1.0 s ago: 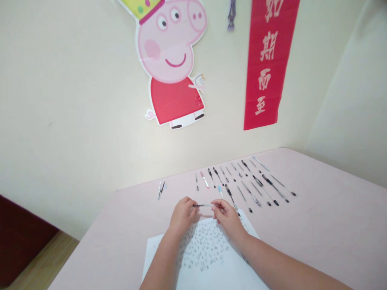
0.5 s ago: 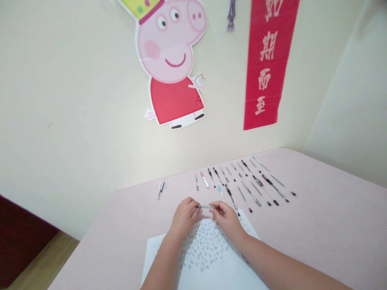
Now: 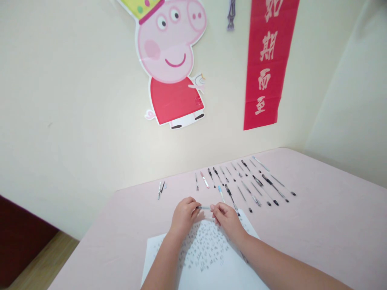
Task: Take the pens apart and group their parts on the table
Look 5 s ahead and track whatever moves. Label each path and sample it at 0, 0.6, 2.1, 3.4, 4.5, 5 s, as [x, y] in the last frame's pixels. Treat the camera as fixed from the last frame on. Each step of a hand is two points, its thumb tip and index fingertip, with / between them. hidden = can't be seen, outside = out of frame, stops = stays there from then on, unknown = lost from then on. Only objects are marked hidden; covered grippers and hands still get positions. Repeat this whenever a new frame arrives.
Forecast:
right hand: [211, 205]/[214, 217] [211, 206]/[212, 212] [209, 209]/[209, 206] [212, 206]/[210, 204] [212, 204]/[212, 207] [212, 203]/[213, 207]

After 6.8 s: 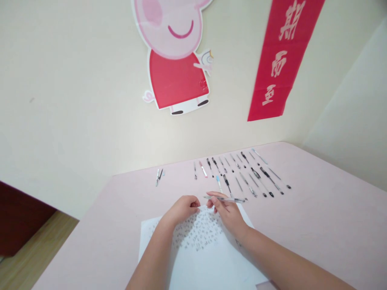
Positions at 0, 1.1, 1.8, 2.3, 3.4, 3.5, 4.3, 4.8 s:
clear gray pen: [227, 199] [237, 202] [229, 220] [227, 220] [228, 220] [228, 219] [229, 218] [232, 217]
white paper sheet with writing: [198, 250] [194, 242] [194, 239] stops
left hand: [197, 210]/[198, 210] [209, 231]/[212, 214] [213, 254]/[220, 236] [213, 254]/[220, 238] [213, 254]/[219, 239] [213, 254]/[219, 239] [212, 255]/[220, 237] [211, 252]/[218, 235]
right hand: [212, 198]/[206, 195] [218, 205]/[219, 205] [220, 229]/[217, 231] [218, 229]/[216, 231] [220, 228]/[217, 230] [220, 229]/[217, 231] [220, 225]/[217, 224] [220, 217]/[215, 216]

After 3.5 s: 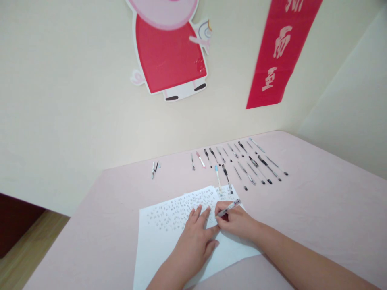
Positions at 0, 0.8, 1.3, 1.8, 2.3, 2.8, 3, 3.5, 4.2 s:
clear gray pen: [229, 208] [230, 206] [233, 206] [226, 210] [222, 208] [186, 164] stops
left hand: [215, 243]/[221, 228] [214, 244]/[221, 225] [212, 241]/[219, 224] [231, 243]/[233, 219] [228, 232]/[234, 222] [188, 177]/[190, 170] [186, 170]/[189, 166] [188, 170]/[191, 168] [187, 173]/[186, 165]
right hand: [221, 218]/[218, 220] [220, 214]/[218, 213] [220, 206]/[215, 205] [217, 210]/[210, 196] [221, 205]/[211, 190] [221, 203]/[213, 187] [221, 203]/[213, 187] [221, 203]/[212, 187] [221, 205]/[210, 194]

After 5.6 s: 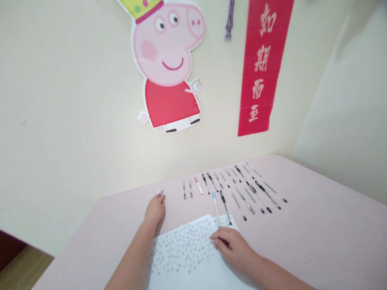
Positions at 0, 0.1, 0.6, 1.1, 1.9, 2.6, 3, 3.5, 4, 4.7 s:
white pen barrel: [158, 193] [160, 194] [159, 201] [165, 204] [178, 212] [188, 211] stops
black ink refill: [161, 193] [164, 194] [167, 198] [169, 205] [184, 201] [191, 198] [210, 188] [211, 188] [211, 188] [207, 189]
left hand: [162, 200]/[165, 196] [163, 201]/[167, 198] [163, 204]/[164, 198] [164, 207]/[165, 205] [186, 208]/[185, 208] [189, 214]/[188, 212] [188, 213]/[185, 212] stops
right hand: [218, 240]/[209, 241] [217, 240]/[209, 242] [218, 241]/[210, 242] [218, 241]/[209, 242] [208, 228]/[199, 220] [191, 203]/[192, 207] [207, 190]/[205, 195] [207, 190]/[205, 195] [206, 190]/[205, 195] [202, 191]/[202, 196]

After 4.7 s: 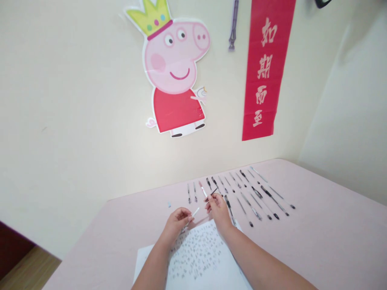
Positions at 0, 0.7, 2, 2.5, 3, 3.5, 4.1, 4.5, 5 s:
black ink refill: [213, 193] [190, 218] hidden hidden hidden hidden hidden hidden hidden
left hand: [194, 217]/[190, 217] [192, 215]/[189, 215] [193, 210]/[192, 210] [185, 208]/[186, 211] [185, 209]/[187, 212] [187, 210]/[189, 213] [192, 214]/[194, 217] stops
right hand: [208, 195]/[208, 200] [192, 211]/[193, 213] [194, 217]/[193, 216] [198, 205]/[200, 206] [197, 206]/[198, 206] [195, 209]/[196, 209] [195, 209]/[198, 211] [195, 208]/[195, 209] [194, 209]/[195, 210]

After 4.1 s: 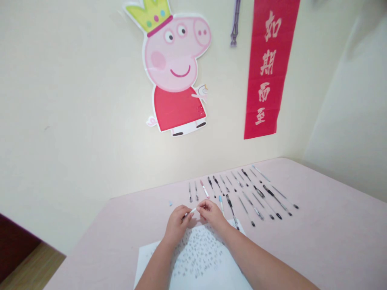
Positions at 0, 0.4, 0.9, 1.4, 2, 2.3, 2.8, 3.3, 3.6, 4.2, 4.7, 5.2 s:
right hand: [196, 208]/[199, 210] [195, 207]/[196, 208] [195, 208]/[195, 209] [195, 207]/[194, 208] [196, 207]/[193, 205] [195, 207]/[197, 212] [195, 208]/[196, 211] [196, 206]/[197, 211] [195, 206]/[194, 209] stops

